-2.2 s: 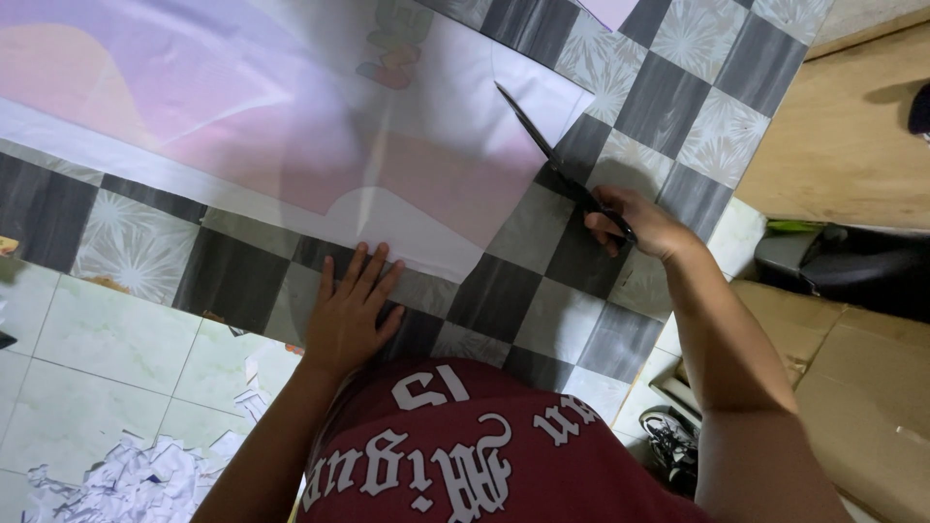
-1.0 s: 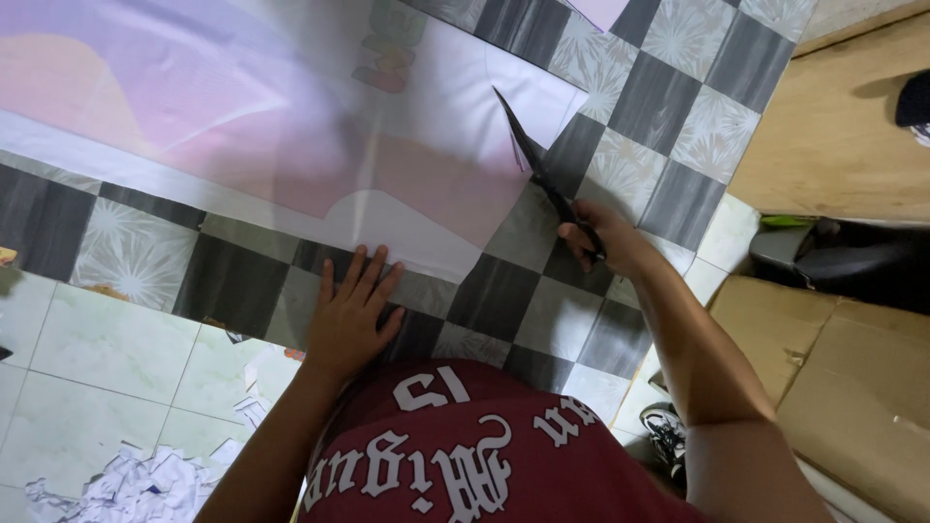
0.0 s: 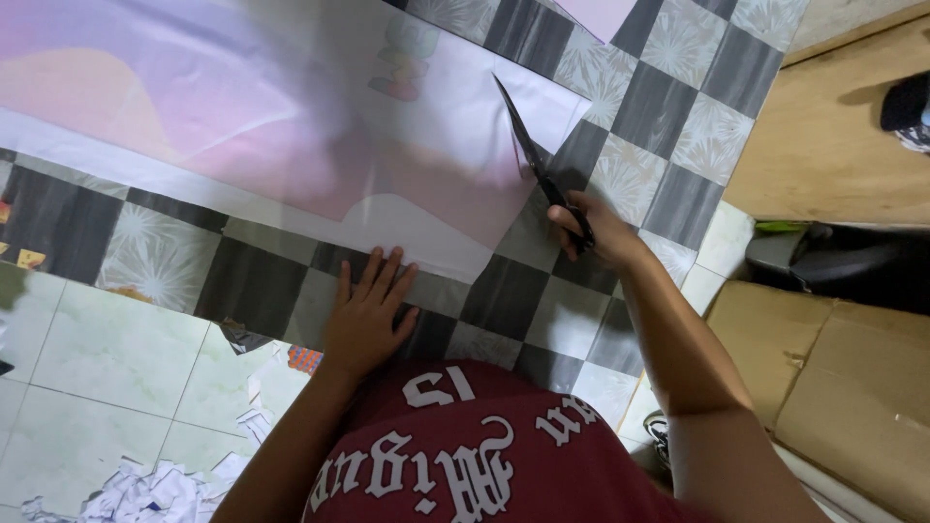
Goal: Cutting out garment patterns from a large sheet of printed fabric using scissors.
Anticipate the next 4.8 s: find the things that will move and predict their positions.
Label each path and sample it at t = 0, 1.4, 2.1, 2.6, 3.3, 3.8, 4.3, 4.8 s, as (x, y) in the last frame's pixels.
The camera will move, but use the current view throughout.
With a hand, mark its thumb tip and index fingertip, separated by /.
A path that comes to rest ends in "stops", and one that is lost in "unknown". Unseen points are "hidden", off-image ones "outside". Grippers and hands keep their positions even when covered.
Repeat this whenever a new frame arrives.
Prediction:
large black scissors: (541, 169) (520, 161) (513, 161) (508, 146) (565, 97) (608, 207) outside (629, 427)
small white fabric corner offcut: hidden (545, 109) (545, 109) (545, 109) (532, 110) (578, 226) hidden hidden
left hand: (418, 306)/(418, 266) (417, 306)/(417, 264) (415, 305)/(416, 263) (415, 305)/(416, 263) (415, 308)/(415, 266) (414, 325)/(422, 287) (416, 347)/(438, 313) (415, 345)/(431, 306)
right hand: (543, 207)/(564, 222) (516, 194)/(523, 202) (507, 193)/(514, 208) (506, 172)/(509, 193) (544, 160)/(567, 146) (582, 265)/(610, 251) outside (606, 421)/(623, 419)

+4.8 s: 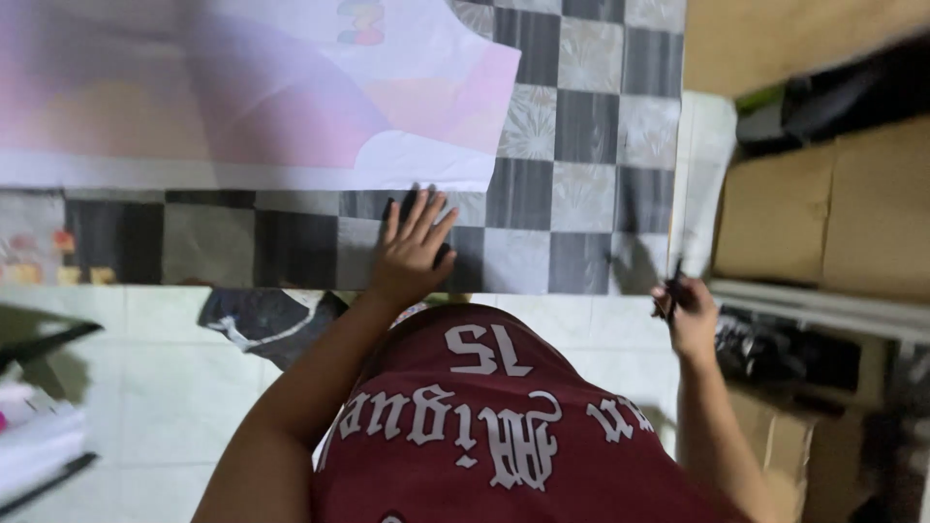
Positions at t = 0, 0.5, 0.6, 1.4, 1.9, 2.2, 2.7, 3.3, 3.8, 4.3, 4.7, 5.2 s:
large black scissors: (676, 286) (585, 198) (581, 191) (561, 170) (560, 168) (560, 167) (560, 169) (533, 161) (529, 162) (516, 158) (504, 155) (498, 155)
left hand: (454, 253)/(457, 212) (478, 189)/(475, 175) (482, 185)/(477, 176) (480, 179)/(476, 184) stops
right hand: (652, 289)/(668, 284) (618, 227)/(625, 226) (614, 220)/(614, 218) (600, 189)/(598, 189) (599, 186)/(596, 183) (599, 187)/(600, 181) (601, 188)/(599, 179) (567, 182)/(576, 179) (566, 183)/(578, 178) (549, 179)/(566, 179) (537, 173)/(552, 175) (536, 181)/(554, 174)

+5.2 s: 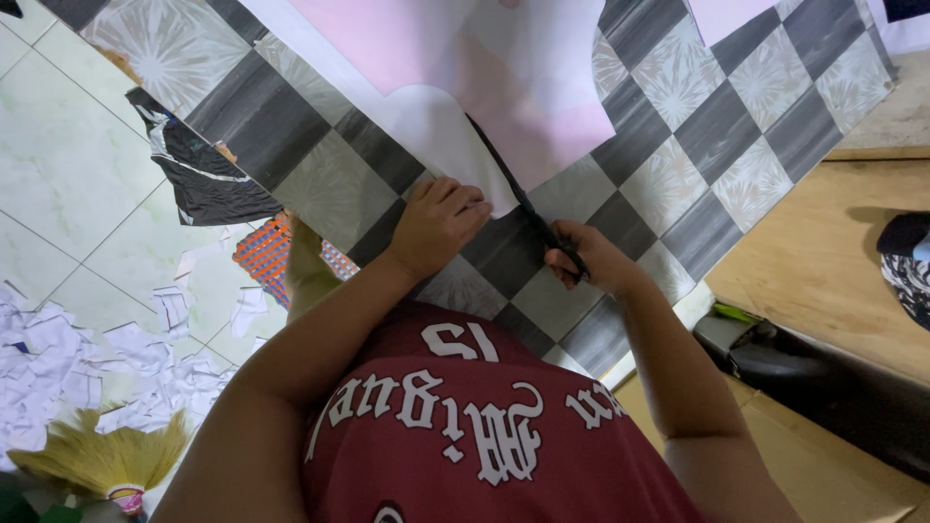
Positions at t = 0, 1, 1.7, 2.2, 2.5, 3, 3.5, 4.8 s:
large black scissors: (525, 202) (517, 190) (521, 180) (543, 193) (556, 257) (377, 271) (329, 235) (301, 148)
left hand: (493, 208)/(486, 208) (492, 208)/(485, 208) (492, 209)/(485, 207) (491, 214)/(488, 207) (437, 210)/(440, 194) (295, 42)/(308, 32) (286, 36)/(301, 23) outside
right hand: (536, 253)/(556, 260) (527, 236)/(545, 243) (533, 228)/(553, 228) (549, 254)/(578, 219) (574, 332)/(571, 302) (347, 325)/(353, 328) (295, 270)/(294, 280) (236, 166)/(245, 193)

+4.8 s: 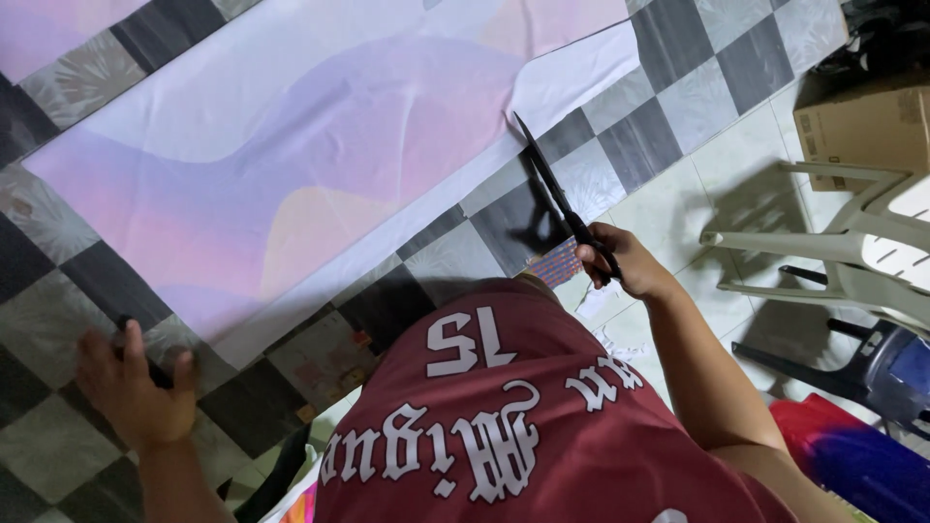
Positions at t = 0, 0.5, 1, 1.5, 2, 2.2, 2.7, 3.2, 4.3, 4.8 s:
large black scissors: (564, 205) (559, 204) (549, 202) (538, 198) (532, 200) (531, 194) (508, 193) (490, 192) (484, 177) (478, 173)
left hand: (184, 354)/(134, 324) (185, 351)/(131, 321) (183, 350)/(128, 321) (181, 349)/(129, 323) (173, 348)/(118, 325) (174, 349)/(115, 327) (157, 359)/(106, 333) (209, 369)/(191, 329) stops
right hand: (577, 251)/(587, 253) (571, 254)/(581, 257) (556, 243)/(570, 256) (542, 239)/(557, 252) (529, 241)/(546, 255) (530, 235)/(536, 253) (500, 226)/(503, 242) (480, 219)/(481, 241) (474, 196)/(470, 224) (464, 192)/(460, 220)

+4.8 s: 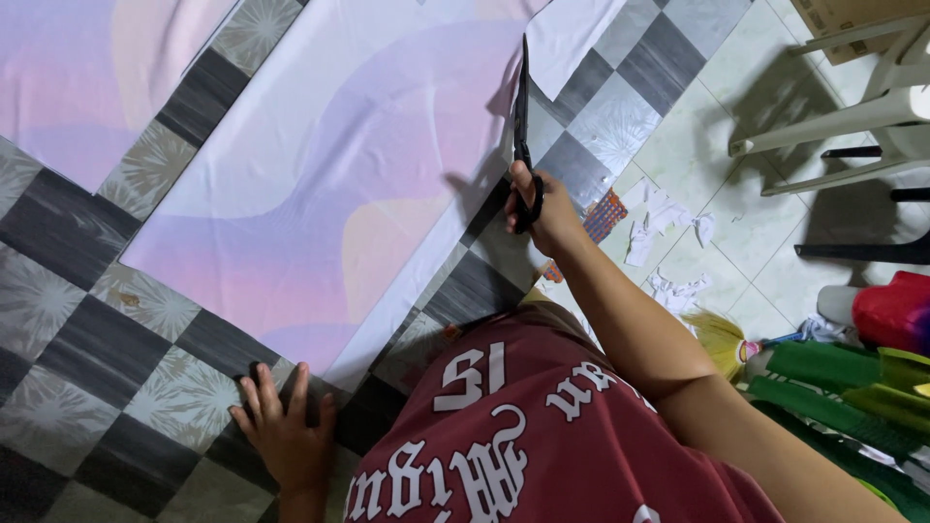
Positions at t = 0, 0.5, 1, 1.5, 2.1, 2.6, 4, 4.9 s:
large black scissors: (522, 139) (519, 127) (517, 127) (508, 125) (498, 119) (495, 118) (613, 56) (868, 181)
pastel printed fabric panel: (369, 160) (369, 160) (369, 160) (369, 160) (369, 160) (369, 160) (369, 160) (380, 144)
left hand: (328, 396)/(303, 367) (328, 395)/(303, 367) (327, 394)/(304, 367) (327, 394)/(304, 366) (328, 394)/(303, 367) (327, 393)/(303, 366) (328, 395)/(303, 367) (553, 208)/(551, 168)
right hand: (515, 161)/(515, 192) (516, 146)/(510, 177) (512, 147)/(508, 176) (501, 147)/(490, 176) (493, 134)/(474, 171) (488, 132)/(472, 167) (594, 127)/(617, 113) (814, 215)/(837, 209)

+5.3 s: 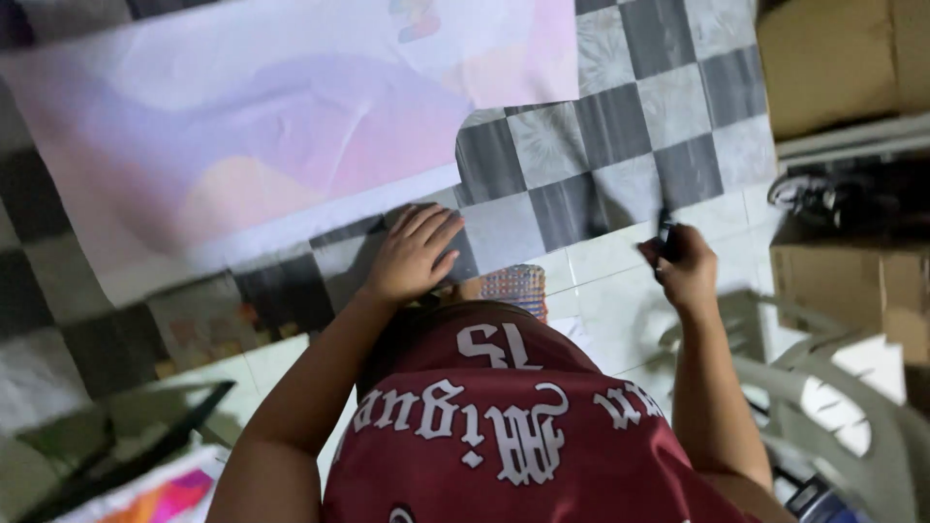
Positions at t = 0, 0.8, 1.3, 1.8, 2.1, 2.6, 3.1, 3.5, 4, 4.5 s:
large black scissors: (666, 225) (548, 160) (544, 136) (529, 135) (528, 140) (546, 134) (523, 135) (519, 138) (519, 138) (502, 147)
pastel printed fabric panel: (283, 123) (344, 156) (344, 156) (377, 144) (372, 146) (373, 148) (376, 147) (376, 146) (376, 151) (376, 157)
left hand: (458, 254)/(463, 221) (447, 193)/(435, 182) (450, 179)/(448, 183) (465, 175)/(445, 177) (462, 171)/(445, 175) (451, 176)/(448, 177) (456, 172)/(454, 177) stops
right hand: (641, 249)/(663, 233) (591, 175)/(603, 167) (580, 146)/(582, 139) (570, 133)/(568, 132) (568, 122)/(571, 135) (590, 126)/(585, 133) (565, 135)/(563, 136) (558, 140)/(562, 133) (565, 138)/(567, 132) (540, 149)/(545, 144)

